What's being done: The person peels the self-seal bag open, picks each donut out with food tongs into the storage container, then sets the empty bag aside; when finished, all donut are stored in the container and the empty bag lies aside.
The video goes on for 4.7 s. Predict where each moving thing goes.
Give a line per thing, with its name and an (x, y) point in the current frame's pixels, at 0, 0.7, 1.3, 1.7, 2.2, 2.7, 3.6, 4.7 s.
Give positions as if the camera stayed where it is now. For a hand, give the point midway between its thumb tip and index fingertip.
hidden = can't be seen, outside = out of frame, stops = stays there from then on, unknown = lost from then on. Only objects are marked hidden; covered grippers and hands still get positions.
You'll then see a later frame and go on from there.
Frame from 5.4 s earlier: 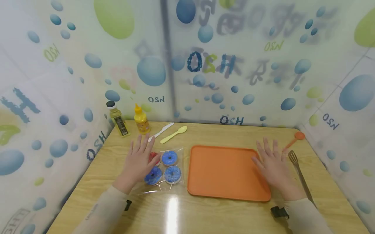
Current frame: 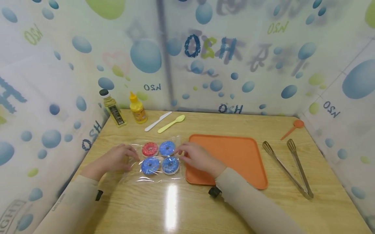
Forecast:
left hand: (133, 164) (132, 164) (132, 165) (133, 165) (133, 165) (133, 164) (135, 161) (162, 157)
right hand: (172, 156) (175, 157) (184, 159) (188, 161) (190, 161) (189, 160) (186, 162) (186, 163)

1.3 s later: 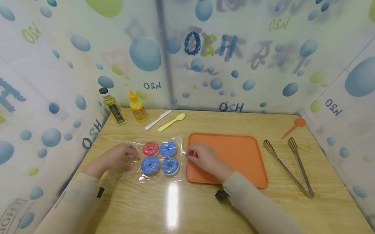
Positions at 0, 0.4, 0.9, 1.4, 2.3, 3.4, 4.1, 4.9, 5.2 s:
clear self-seal plastic bag: (154, 159) (155, 161) (155, 160) (156, 160) (157, 160) (160, 160) stops
left hand: (132, 163) (133, 164) (133, 164) (133, 163) (135, 160) (162, 155) (169, 158) stops

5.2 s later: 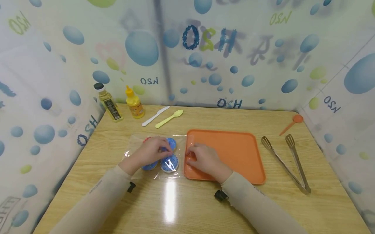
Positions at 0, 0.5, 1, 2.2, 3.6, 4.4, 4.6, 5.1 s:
metal food tongs: (290, 164) (290, 164) (290, 164) (290, 164) (290, 163) (287, 154) (283, 148) (250, 146)
left hand: (168, 155) (168, 152) (165, 147) stops
right hand: (184, 159) (184, 160) (184, 158) (220, 150) (290, 162) (289, 161) (284, 157) (254, 155)

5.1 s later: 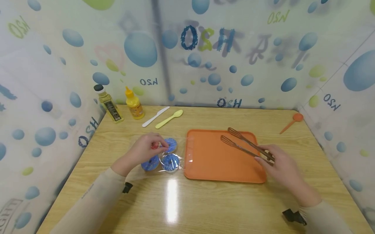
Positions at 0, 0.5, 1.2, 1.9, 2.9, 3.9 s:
metal food tongs: (249, 146) (219, 150) (202, 150) (198, 148) (195, 149) (190, 148)
right hand: (254, 154) (224, 156) (204, 154) (199, 150) (196, 152) (193, 153)

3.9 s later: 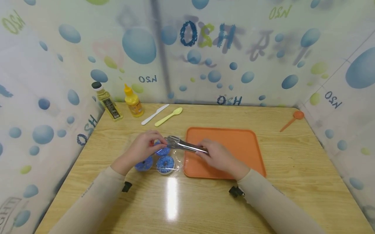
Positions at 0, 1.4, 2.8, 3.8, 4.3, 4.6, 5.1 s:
metal food tongs: (190, 147) (189, 149) (243, 150) (268, 150) (266, 149) (256, 150) (223, 153)
blue sprinkled donut: (162, 149) (166, 145) (218, 139) (242, 138) stops
right hand: (192, 151) (189, 153) (246, 155) (270, 156) (270, 156) (259, 156) (228, 156)

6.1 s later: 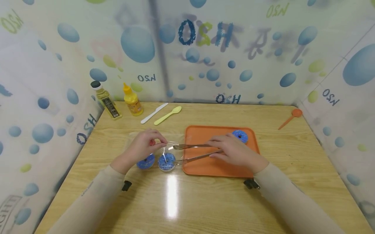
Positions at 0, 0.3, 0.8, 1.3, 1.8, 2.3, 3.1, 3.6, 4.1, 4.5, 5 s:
metal food tongs: (201, 151) (197, 150) (194, 153) (198, 152) (210, 148) (232, 143) (236, 142) (240, 144) (230, 150) (219, 157) (211, 150)
blue sprinkled donut: (167, 162) (167, 162) (163, 163) (166, 159) (180, 149) (201, 139) (208, 135) stops
right hand: (204, 151) (201, 148) (197, 151) (202, 151) (216, 148) (237, 145) (243, 145) (244, 150) (234, 154) (223, 160) (216, 153)

